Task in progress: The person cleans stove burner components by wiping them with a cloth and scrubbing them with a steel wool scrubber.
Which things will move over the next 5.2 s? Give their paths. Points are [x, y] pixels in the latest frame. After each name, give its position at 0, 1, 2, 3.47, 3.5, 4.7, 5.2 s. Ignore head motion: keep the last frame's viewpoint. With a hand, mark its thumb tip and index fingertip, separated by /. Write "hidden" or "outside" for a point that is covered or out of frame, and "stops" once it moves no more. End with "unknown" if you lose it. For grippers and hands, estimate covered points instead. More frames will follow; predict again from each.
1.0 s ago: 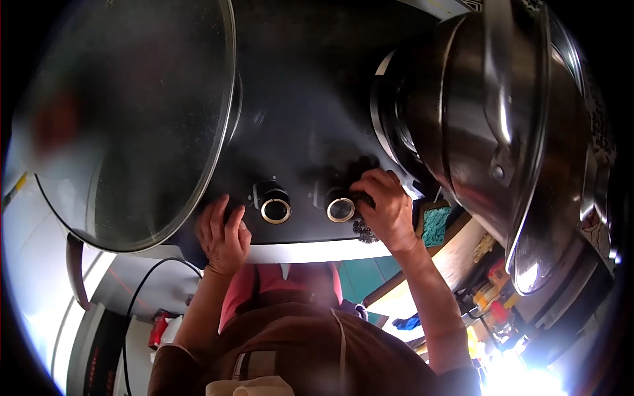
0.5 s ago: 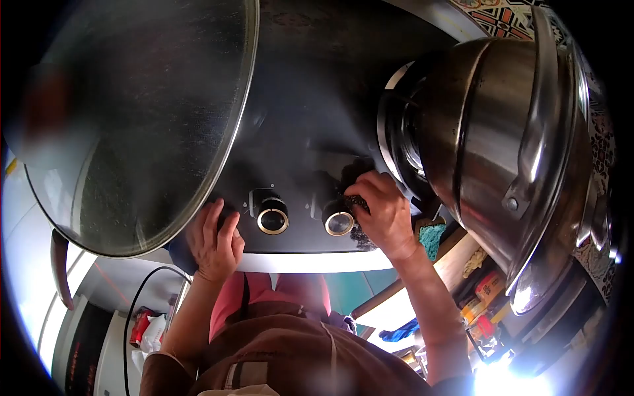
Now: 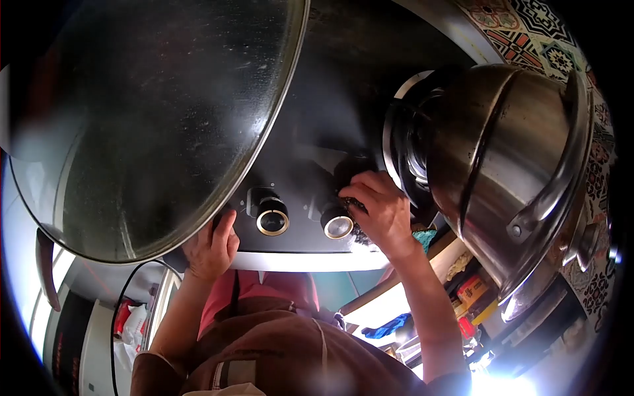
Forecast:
steel wool scrubber: [361, 203] [328, 191] [328, 239] [322, 260] [323, 249] [294, 258] [296, 257]
left hand: [226, 225]/[229, 211] [230, 230]/[232, 213] [235, 226]/[240, 212] [238, 222]/[243, 207] [238, 222]/[244, 207] [241, 229]/[249, 217] [242, 231]/[249, 219]
right hand: [356, 204]/[349, 195] [337, 201]/[327, 198] [328, 222]/[333, 224] [355, 252]/[362, 244] [357, 239]/[364, 234] [316, 251]/[333, 250] [296, 252]/[329, 242]

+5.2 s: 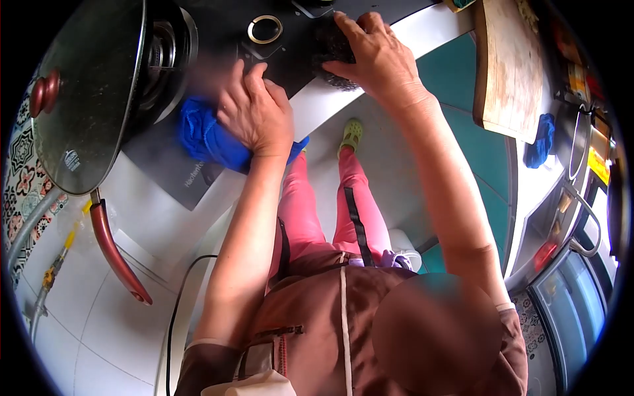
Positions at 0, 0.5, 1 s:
steel wool scrubber: [337, 57] [323, 50] [310, 48]
right hand: [333, 54]/[336, 11] [319, 39]/[318, 13] [308, 24]/[308, 6]

